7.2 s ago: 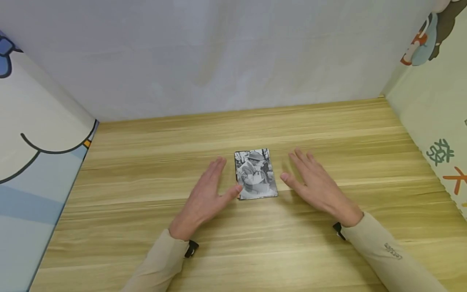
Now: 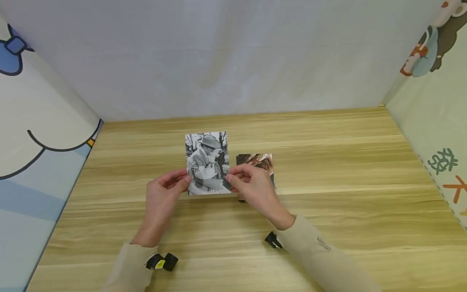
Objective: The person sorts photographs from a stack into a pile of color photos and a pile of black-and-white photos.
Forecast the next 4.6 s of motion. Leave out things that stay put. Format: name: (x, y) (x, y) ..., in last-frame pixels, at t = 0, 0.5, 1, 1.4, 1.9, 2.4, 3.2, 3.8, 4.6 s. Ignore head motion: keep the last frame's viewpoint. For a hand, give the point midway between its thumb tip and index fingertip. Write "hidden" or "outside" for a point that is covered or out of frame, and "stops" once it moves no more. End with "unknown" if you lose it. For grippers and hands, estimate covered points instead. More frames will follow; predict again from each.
black-and-white photo of a man in a hat: (208, 163) (201, 166) (199, 169) (199, 171) (199, 175) (199, 179) stops
left hand: (190, 174) (184, 175) (182, 177) (183, 179) (183, 182) (184, 186) (183, 186) (186, 179) (217, 172)
right hand: (225, 174) (217, 175) (214, 178) (213, 179) (213, 180) (214, 182) (215, 185) (214, 177) (247, 170)

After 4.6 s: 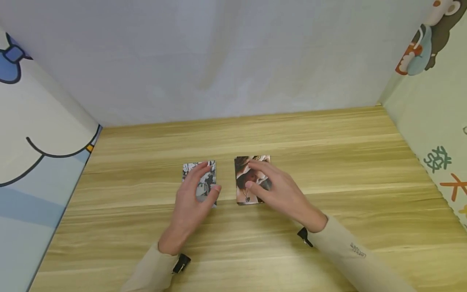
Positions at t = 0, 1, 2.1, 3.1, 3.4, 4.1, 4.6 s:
color photo of a woman with a necklace: (255, 179) (255, 179) (255, 179) (255, 178) (256, 177) (255, 173) (256, 169)
left hand: (214, 174) (236, 174) (237, 175) (239, 178) (239, 178) (237, 174) (234, 170)
right hand: (244, 172) (266, 169) (264, 171) (262, 172) (263, 173) (265, 170) (269, 168)

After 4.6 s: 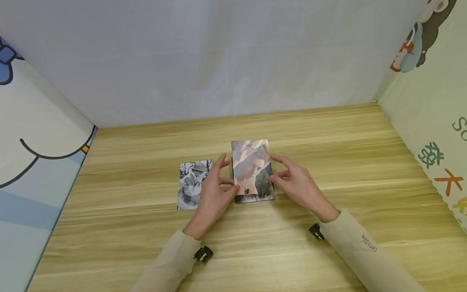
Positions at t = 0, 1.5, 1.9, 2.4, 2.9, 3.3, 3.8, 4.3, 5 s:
color photo of a woman with a necklace: (252, 167) (266, 162) (275, 162) (284, 161) (293, 162) (296, 164) (297, 165) (298, 167) (299, 169)
left hand: (230, 169) (244, 171) (252, 171) (261, 169) (269, 169) (272, 170) (275, 171) stops
right hand: (265, 166) (280, 165) (288, 164) (297, 163) (306, 164) (308, 165) stops

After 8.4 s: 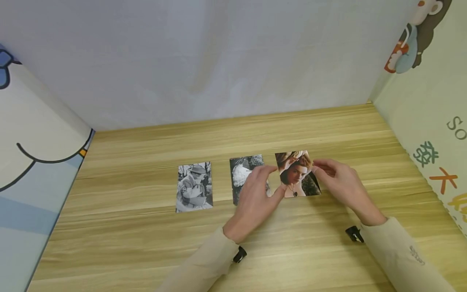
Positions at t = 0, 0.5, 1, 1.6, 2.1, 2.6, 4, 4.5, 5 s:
left hand: (276, 174) (259, 171) (241, 172) (226, 176) (225, 180) (228, 180) stops
right hand: (306, 163) (297, 162) (288, 162) (276, 167) (269, 171) (263, 172) (259, 177) (260, 176) (262, 174)

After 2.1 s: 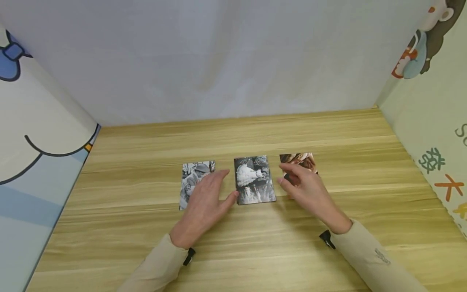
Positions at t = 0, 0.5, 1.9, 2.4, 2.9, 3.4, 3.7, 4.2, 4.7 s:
black-and-white photo of a figure in a white dress: (254, 179) (254, 179) (253, 180) (253, 178) (253, 175) (254, 174) (254, 173) (256, 171) (256, 169)
right hand: (273, 171) (268, 173) (263, 177) (264, 177) (266, 175) (267, 175) stops

